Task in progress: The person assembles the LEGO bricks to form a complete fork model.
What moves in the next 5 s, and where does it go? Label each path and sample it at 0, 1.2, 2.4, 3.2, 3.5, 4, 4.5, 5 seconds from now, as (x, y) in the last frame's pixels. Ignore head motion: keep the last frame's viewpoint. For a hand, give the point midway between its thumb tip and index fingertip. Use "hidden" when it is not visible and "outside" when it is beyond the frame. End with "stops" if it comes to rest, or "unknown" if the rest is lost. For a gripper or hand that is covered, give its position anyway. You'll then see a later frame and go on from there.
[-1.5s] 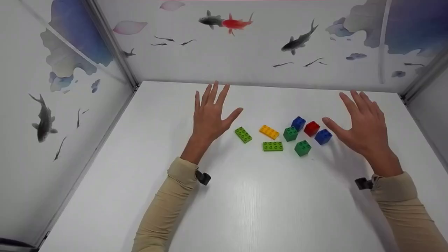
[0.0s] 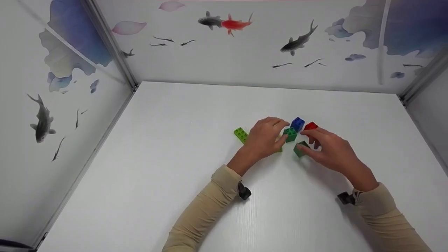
dark green square brick: (290, 134) (293, 138) (275, 144) (273, 154) (272, 159) stops
dark green square brick: (301, 148) (300, 148) (293, 145) (287, 143) (281, 147) (276, 152) stops
left hand: (290, 131) (296, 139) (278, 143) (275, 150) (274, 154) (274, 156) stops
right hand: (302, 143) (304, 150) (296, 146) (292, 146) (287, 149) (280, 153) stops

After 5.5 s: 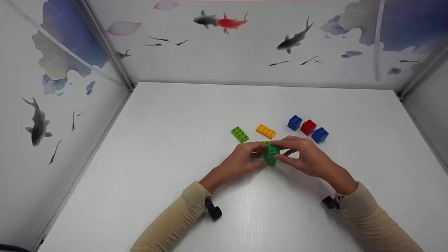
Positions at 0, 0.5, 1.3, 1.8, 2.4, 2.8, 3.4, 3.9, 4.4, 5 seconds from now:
dark green square brick: (270, 160) (270, 161) (270, 160) (270, 160) (271, 160) (270, 159) (239, 130) (227, 129) stops
dark green square brick: (273, 151) (272, 152) (272, 151) (272, 151) (272, 151) (272, 150) (238, 121) (225, 121) stops
left hand: (270, 157) (270, 157) (271, 157) (271, 158) (273, 159) (272, 156) (241, 128) (228, 128) (236, 120) (249, 141)

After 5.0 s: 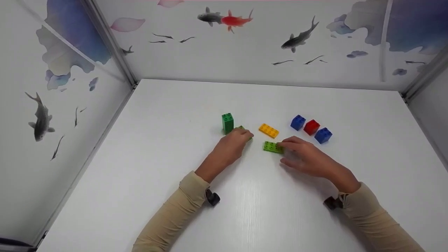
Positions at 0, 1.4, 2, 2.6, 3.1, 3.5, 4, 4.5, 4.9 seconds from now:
lime green flat plate: (244, 133) (261, 160) stops
lime green flat plate: (273, 148) (280, 162) stops
blue square brick: (323, 135) (323, 135) (323, 135) (323, 135) (323, 135) (323, 135) (321, 136) (309, 137) (297, 144)
left hand: (252, 140) (269, 161) (270, 162) (265, 160) (259, 159) stops
right hand: (281, 155) (284, 164) (284, 164) (287, 157) (310, 135) (322, 131) (322, 133) (311, 137) (300, 144)

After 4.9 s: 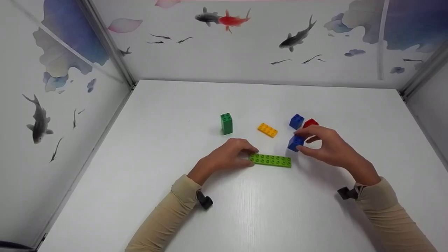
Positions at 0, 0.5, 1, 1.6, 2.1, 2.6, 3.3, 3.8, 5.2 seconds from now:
blue square brick: (295, 143) (290, 156) (288, 157) (286, 154) stops
right hand: (298, 144) (291, 155) (290, 158) (289, 154) (288, 154) (288, 155) (286, 155) (282, 154) (311, 133)

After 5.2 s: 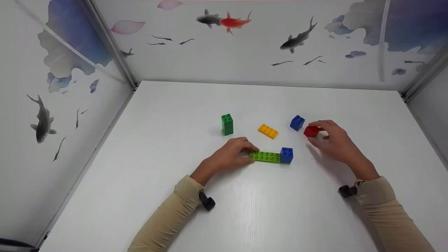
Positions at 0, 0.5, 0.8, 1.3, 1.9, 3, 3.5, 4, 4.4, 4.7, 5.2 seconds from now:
red square brick: (311, 131) (310, 136) (305, 134) (297, 134) (289, 133) (271, 151) stops
right hand: (312, 134) (312, 136) (308, 134) (299, 134) (293, 133) (273, 152) stops

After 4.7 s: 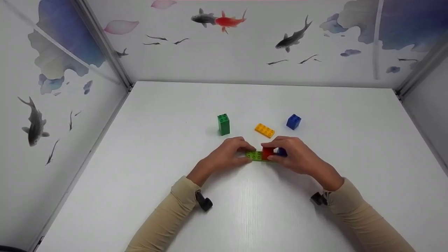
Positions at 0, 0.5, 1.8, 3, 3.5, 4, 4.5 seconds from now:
right hand: (268, 154) (268, 155) (273, 147) (294, 125) (296, 126) (295, 125) (290, 124)

